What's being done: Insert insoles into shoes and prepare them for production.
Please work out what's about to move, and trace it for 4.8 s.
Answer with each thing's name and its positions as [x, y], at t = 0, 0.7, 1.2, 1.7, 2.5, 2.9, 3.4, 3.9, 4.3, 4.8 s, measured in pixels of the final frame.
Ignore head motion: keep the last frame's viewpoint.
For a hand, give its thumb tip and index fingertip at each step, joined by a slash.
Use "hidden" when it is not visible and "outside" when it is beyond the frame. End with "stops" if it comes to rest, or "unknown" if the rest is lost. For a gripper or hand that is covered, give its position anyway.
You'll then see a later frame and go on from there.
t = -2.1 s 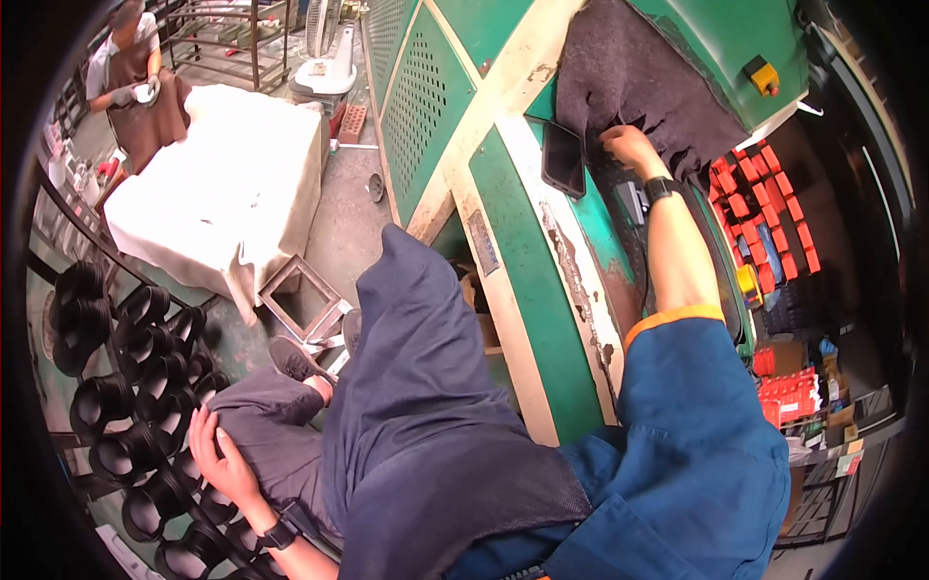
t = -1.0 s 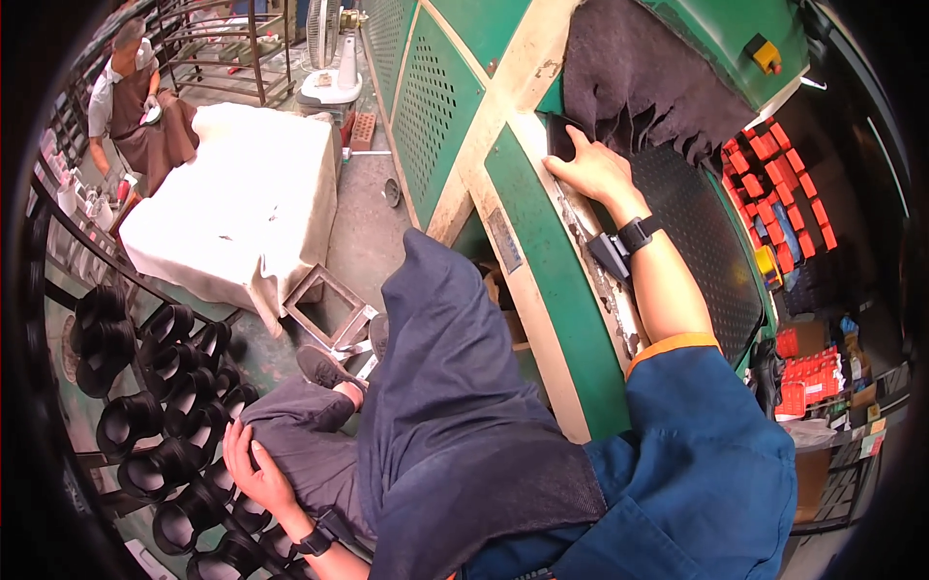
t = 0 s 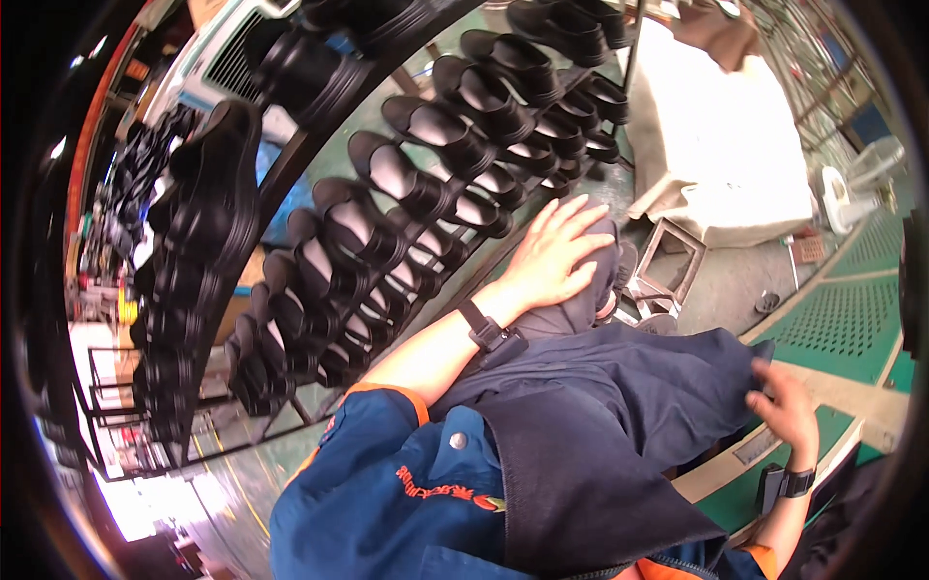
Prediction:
left hand: [590, 267]/[606, 239] [562, 312]/[583, 261] [547, 333]/[554, 265] [338, 14]/outside [287, 13]/outside [294, 30]/outside [315, 12]/outside outside outside outside
right hand: [755, 401]/[762, 364] [751, 402]/[755, 367] [752, 393]/[757, 360] [748, 398]/[754, 364] [743, 410]/[748, 374] [746, 408]/[750, 374] [741, 404]/[746, 368] [742, 409]/[748, 375] stops

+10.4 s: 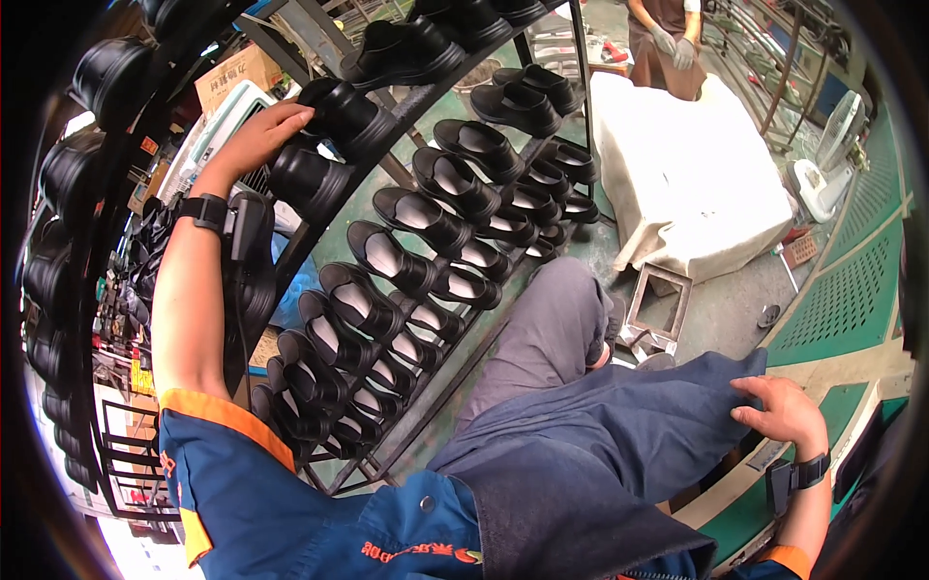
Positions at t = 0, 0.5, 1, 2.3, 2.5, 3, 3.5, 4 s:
left hand: [293, 112]/[296, 102] [299, 165]/[304, 140] [249, 193]/[245, 157] [563, 197]/[575, 187] [599, 255]/[600, 239] [634, 287]/[634, 277] [650, 286]/[648, 276] [636, 275]/[636, 265]
right hand: [739, 418]/[741, 384] [738, 414]/[740, 382] [735, 413]/[738, 382] [705, 416]/[705, 385] stops

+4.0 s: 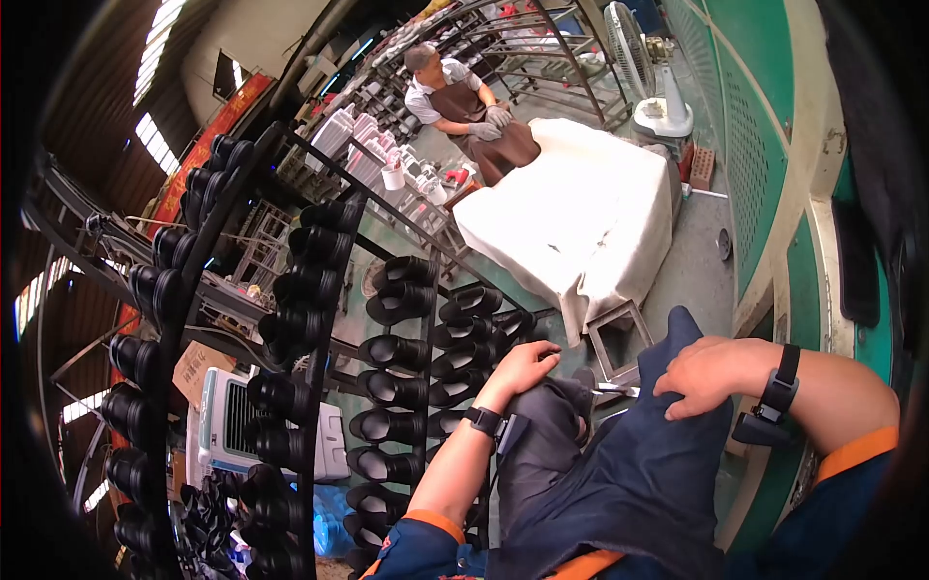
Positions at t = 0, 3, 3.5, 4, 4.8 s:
left hand: [556, 358]/[556, 348] [532, 358]/[535, 354] [535, 359]/[536, 354] [536, 357]/[537, 350] [511, 355]/[516, 342]

